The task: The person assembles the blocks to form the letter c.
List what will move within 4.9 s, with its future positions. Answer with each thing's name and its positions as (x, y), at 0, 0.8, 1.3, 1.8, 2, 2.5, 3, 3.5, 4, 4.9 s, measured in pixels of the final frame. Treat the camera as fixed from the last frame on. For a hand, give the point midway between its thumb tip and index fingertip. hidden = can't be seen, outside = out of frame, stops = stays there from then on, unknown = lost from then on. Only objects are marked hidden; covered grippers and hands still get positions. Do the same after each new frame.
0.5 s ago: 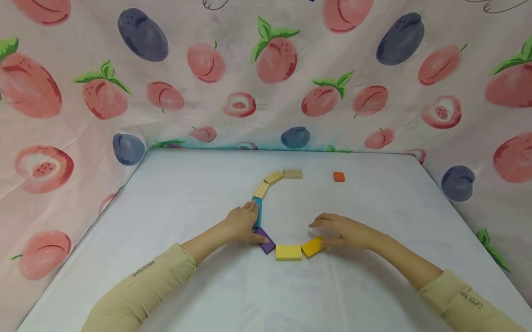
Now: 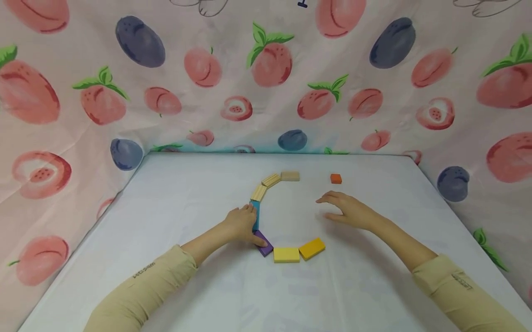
left hand: (262, 225) (262, 224) (261, 225) (262, 225) (263, 220) (260, 219) (265, 213) (298, 244) (310, 261) (309, 265)
right hand: (321, 210) (336, 181) (339, 181) (335, 181) (336, 180) (338, 177) (338, 181) (337, 179) (338, 179) (342, 181)

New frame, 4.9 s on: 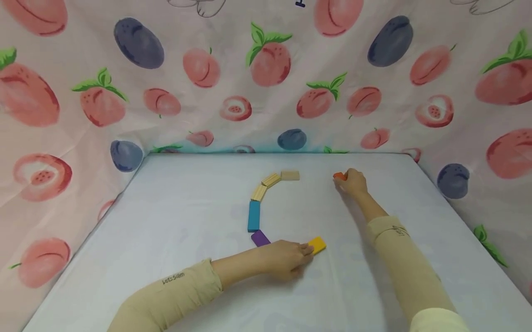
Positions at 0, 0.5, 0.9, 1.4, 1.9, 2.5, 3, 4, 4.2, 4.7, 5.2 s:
small orange block: (339, 177) (340, 180) (341, 184) (339, 197) (333, 213) (328, 229) (328, 233) stops
right hand: (342, 180) (343, 181) (343, 185) (341, 195) (335, 210) (330, 224) (330, 230) (326, 233) (325, 231) stops

